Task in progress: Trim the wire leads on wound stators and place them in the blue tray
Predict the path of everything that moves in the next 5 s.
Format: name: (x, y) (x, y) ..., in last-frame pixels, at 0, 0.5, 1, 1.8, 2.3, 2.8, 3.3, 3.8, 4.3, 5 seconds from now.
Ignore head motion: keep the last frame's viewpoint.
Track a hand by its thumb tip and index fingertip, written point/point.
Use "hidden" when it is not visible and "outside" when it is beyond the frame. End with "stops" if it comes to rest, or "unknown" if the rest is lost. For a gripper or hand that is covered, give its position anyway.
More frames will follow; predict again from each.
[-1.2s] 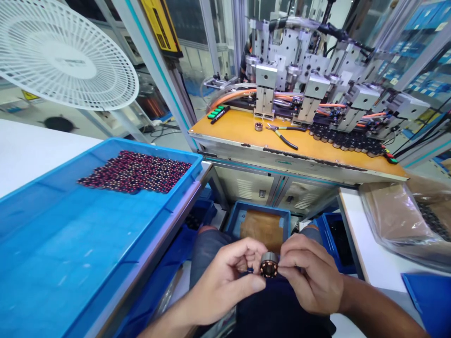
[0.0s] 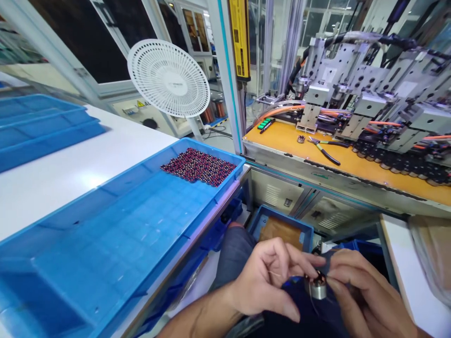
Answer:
copper-wound stator: (318, 286) (314, 271) (317, 287) (317, 266) (319, 253) (310, 250) (314, 245) (314, 248) (313, 254) (296, 243)
left hand: (300, 336)/(284, 277) (315, 286)/(316, 269) (302, 282)/(316, 281) (311, 258)/(318, 268) (319, 265)/(308, 249) (309, 266)/(306, 252) (305, 257)/(304, 233) (309, 260)/(320, 248) (307, 265)/(321, 260) (290, 253)/(302, 248)
right hand: (332, 279)/(328, 284) (334, 281)/(330, 289) (341, 287)/(332, 295) (339, 267)/(334, 272) (334, 252)/(335, 262) (317, 263)/(308, 257) (321, 252)/(321, 246) (324, 266)/(324, 262) (362, 263)/(349, 260) (319, 158)/(324, 150)

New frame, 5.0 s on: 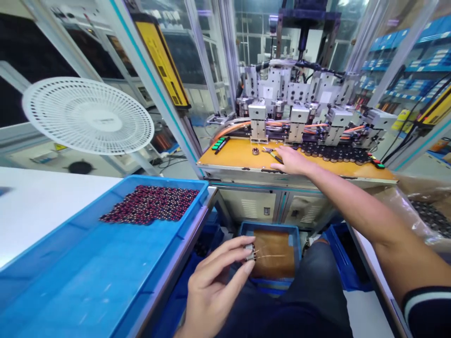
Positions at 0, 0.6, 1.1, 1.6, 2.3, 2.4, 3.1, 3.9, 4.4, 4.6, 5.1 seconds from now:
copper-wound stator: (250, 253) (242, 247) (243, 242) (240, 245) (242, 247) (243, 247) (245, 257) (242, 259) (233, 260) (224, 264) (205, 254)
green and black wire cutters: (276, 156) (279, 156) (283, 266) (272, 271) (276, 275) (276, 275) (277, 280) (272, 280) (285, 223) (287, 155) (284, 153)
left hand: (248, 264)/(254, 255) (240, 256)/(246, 250) (241, 256)/(246, 248) (239, 258)/(243, 250) (239, 258)/(246, 251) (239, 258)/(245, 251) (238, 273)/(217, 258) (240, 273)/(222, 258) (231, 273)/(215, 241) (214, 274)/(215, 240) (193, 258)/(204, 244)
right hand: (272, 164)/(276, 155) (277, 164)/(283, 157) (291, 288)/(278, 256) (283, 310)/(264, 261) (279, 304)/(263, 266) (279, 303)/(263, 266) (293, 322)/(275, 266) (285, 325)/(265, 270) (295, 237)/(278, 210) (291, 163)/(289, 154) (282, 156)/(287, 153)

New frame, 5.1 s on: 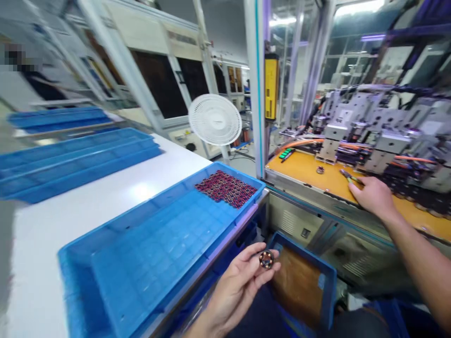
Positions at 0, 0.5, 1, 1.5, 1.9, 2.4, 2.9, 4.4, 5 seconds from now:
copper-wound stator: (266, 259) (203, 218) (214, 202) hidden hidden hidden hidden hidden hidden
copper-wound stator: (320, 170) (320, 170) (320, 170) (320, 170) (320, 170) (285, 219) (277, 272) (317, 298) (324, 306)
green and black wire cutters: (352, 180) (350, 179) (350, 179) (350, 182) (351, 181) (341, 175) (346, 184) stops
left hand: (258, 258)/(264, 247) (205, 215)/(205, 214) (221, 201)/(218, 198) (227, 194)/(223, 190) (321, 168)/(317, 163) (293, 232)/(278, 202) (273, 275)/(264, 247) (321, 317)/(325, 295) (329, 325)/(331, 295)
right hand: (348, 183)/(353, 181) (348, 183)/(353, 184) (348, 182)/(354, 182) (345, 186)/(350, 185) (347, 187)/(352, 182) (341, 181)/(343, 177) (303, 293)/(285, 291) (353, 305)/(345, 318) (353, 330)/(353, 333)

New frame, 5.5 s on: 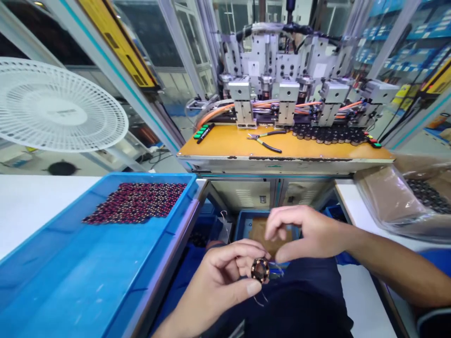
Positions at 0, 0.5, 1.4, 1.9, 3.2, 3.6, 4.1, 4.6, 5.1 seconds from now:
copper-wound stator: (260, 270) (258, 272) (257, 280) (252, 281) (268, 258) (270, 275) (260, 269) (255, 282) (251, 271)
left hand: (260, 290)/(263, 260) (260, 294)/(257, 260) (261, 308)/(258, 263) (245, 322)/(256, 275) (265, 270)/(264, 251) (228, 310)/(239, 286) (249, 293)/(257, 265) (245, 298)/(260, 278) (201, 319)/(217, 272)
right hand: (273, 267)/(271, 247) (262, 258)/(273, 262) (263, 275)/(265, 286) (277, 267)/(269, 262) (283, 256)/(280, 265) (281, 264)/(277, 274) (263, 276)/(263, 280) (251, 290)/(257, 296) (264, 261)/(258, 272)

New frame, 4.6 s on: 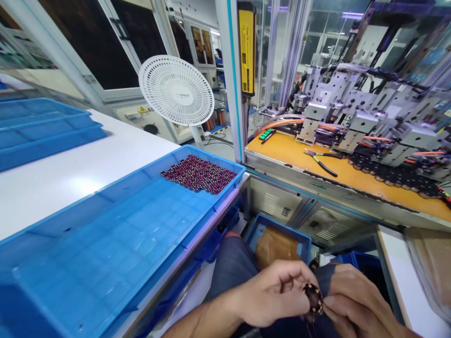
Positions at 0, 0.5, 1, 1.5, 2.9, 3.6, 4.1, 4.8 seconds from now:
copper-wound stator: (312, 299) (314, 285) (312, 267) (305, 279) (312, 260) (314, 254) (314, 265) (314, 263)
left hand: (314, 310)/(316, 297) (289, 309)/(290, 271) (308, 310)/(297, 277) (303, 284)/(306, 278) (306, 271)/(301, 259) (289, 238)/(293, 232) (318, 277)/(323, 259) (309, 273)/(323, 268)
right hand: (331, 306)/(330, 315) (332, 283)/(330, 292) (330, 276)/(326, 277) (322, 282)/(319, 288) (326, 259)/(328, 274) (312, 269)/(312, 250) (321, 273)/(319, 269) (370, 268)/(367, 259)

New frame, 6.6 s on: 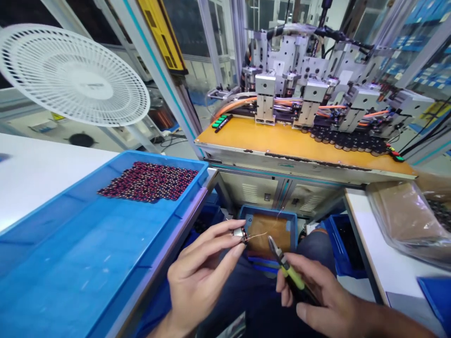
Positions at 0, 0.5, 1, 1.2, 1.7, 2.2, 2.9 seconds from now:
copper-wound stator: (240, 235) (241, 233) (243, 237) (243, 240) (240, 244) (239, 249) (238, 249)
green and black wire cutters: (289, 270) (271, 258) (278, 251) (287, 258) (270, 271) (264, 272) (272, 268)
left hand: (237, 247)/(241, 242) (239, 246)/(244, 238) (241, 251)/(243, 248) (239, 256)/(214, 248) (234, 260)/(212, 250) (234, 264)/(211, 255) (232, 267)/(214, 253)
right hand: (297, 312)/(287, 258) (284, 299)/(261, 254) (287, 286)/(271, 245) (301, 293)/(286, 249) (290, 316)/(267, 255) (284, 327)/(263, 263) (286, 311)/(269, 294)

